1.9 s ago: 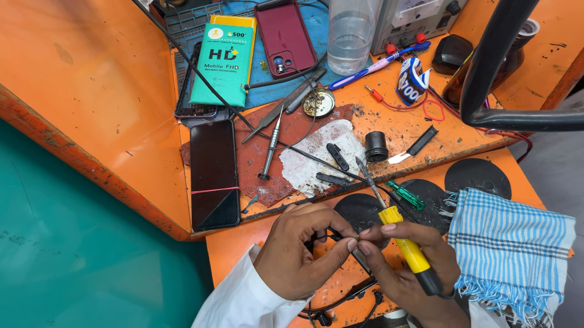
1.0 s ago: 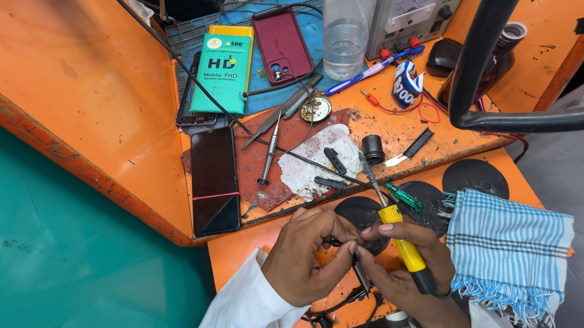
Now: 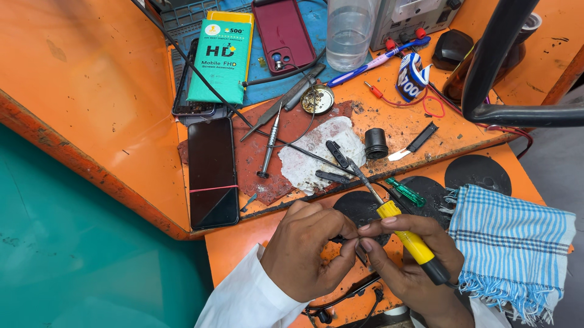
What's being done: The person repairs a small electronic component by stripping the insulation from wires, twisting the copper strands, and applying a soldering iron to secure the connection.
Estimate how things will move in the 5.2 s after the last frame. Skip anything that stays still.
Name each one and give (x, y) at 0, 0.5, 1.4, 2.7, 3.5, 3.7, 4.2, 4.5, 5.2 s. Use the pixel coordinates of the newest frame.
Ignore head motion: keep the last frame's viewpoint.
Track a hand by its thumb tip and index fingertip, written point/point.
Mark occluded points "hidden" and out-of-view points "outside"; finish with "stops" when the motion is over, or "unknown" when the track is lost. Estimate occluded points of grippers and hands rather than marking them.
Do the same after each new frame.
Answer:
yellow-handled soldering iron: (393, 218) (392, 219) (386, 234) (374, 233) (372, 233) (372, 233) (375, 235) (372, 237) (379, 236)
black wired neckband earphone: (357, 250) (352, 271) (324, 224) stops
left hand: (353, 247)/(347, 241) (355, 252)/(348, 248) (315, 199)/(309, 200) stops
right hand: (368, 243)/(387, 218) (371, 249)/(389, 223) (381, 239)/(386, 214) (373, 235)/(371, 213) (373, 236)/(371, 214) (373, 236)/(370, 214) (374, 236)/(373, 214) (373, 239)/(369, 215) (378, 239)/(378, 216)

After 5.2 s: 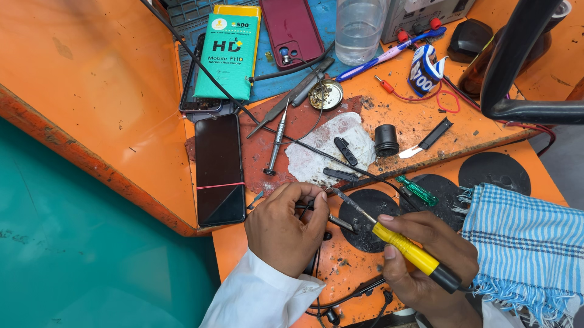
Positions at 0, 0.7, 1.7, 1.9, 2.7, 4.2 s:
yellow-handled soldering iron: (390, 237) (384, 237) (387, 239) (385, 238) (382, 239) (419, 224)
black wired neckband earphone: (334, 220) (334, 218) (334, 216) (334, 216) (334, 216) (371, 245)
left hand: (322, 196)/(317, 197) (324, 196)/(317, 199) (324, 197)/(316, 200) (324, 197)/(316, 200) (324, 197)/(316, 200) (373, 239)/(367, 230)
right hand: (388, 240)/(388, 216) (383, 239)/(381, 216) (387, 240)/(386, 216) (384, 241)/(383, 218) (383, 241)/(380, 216) (386, 242)/(411, 217)

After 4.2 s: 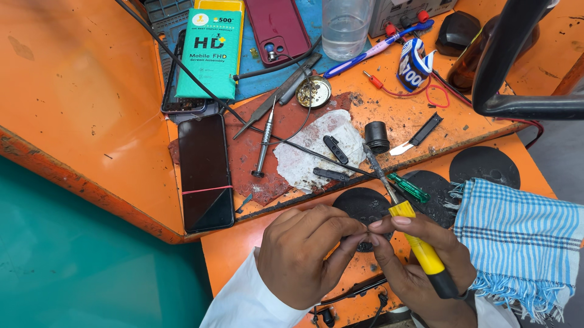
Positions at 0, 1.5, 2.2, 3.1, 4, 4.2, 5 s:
yellow-handled soldering iron: (408, 221) (398, 223) (425, 207) (448, 206) (401, 226) (381, 228) (374, 232)
black wired neckband earphone: (361, 244) (357, 253) (330, 217) (328, 214) stops
left hand: (363, 239)/(356, 230) (355, 243)/(349, 238) (322, 202)/(315, 201) (316, 197)/(310, 199) stops
right hand: (376, 240)/(400, 215) (367, 243)/(389, 222) (423, 209)/(423, 189) (488, 210)/(446, 193) (405, 226)/(405, 205) (382, 228)/(384, 207) (372, 236)/(373, 214)

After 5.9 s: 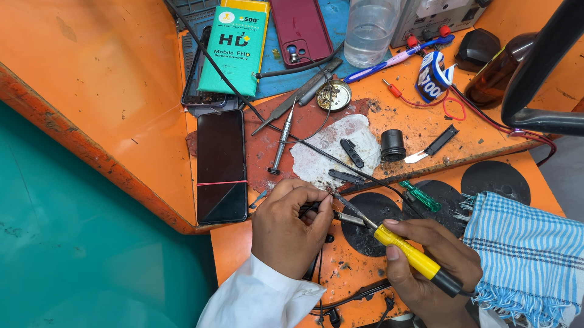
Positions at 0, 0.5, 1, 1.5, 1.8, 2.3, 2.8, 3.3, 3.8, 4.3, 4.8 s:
yellow-handled soldering iron: (391, 240) (389, 240) (389, 240) (400, 235) (404, 234) (414, 226) (408, 239) (408, 231) (411, 227) (414, 228) (402, 240)
black wired neckband earphone: (339, 216) (339, 217) (339, 216) (340, 217) (341, 219) (375, 258) (378, 268) (373, 266) (368, 256) stops
left hand: (329, 200)/(323, 199) (332, 203)/(324, 200) (331, 203)/(324, 201) (330, 203)/(324, 202) (334, 206)/(327, 205) (373, 261)/(366, 255) (374, 271)/(371, 261) (371, 265)/(363, 255) (363, 256)/(352, 249) (366, 250)/(361, 243) (364, 249)/(366, 242)
right hand: (390, 241)/(394, 220) (388, 241)/(392, 220) (389, 240)/(392, 219) (400, 237)/(402, 216) (406, 243)/(409, 215) (386, 249)/(404, 225) (384, 265)/(402, 240) (385, 262)/(401, 230) (380, 256)/(406, 225) (379, 253)/(408, 227) (375, 255)/(395, 238)

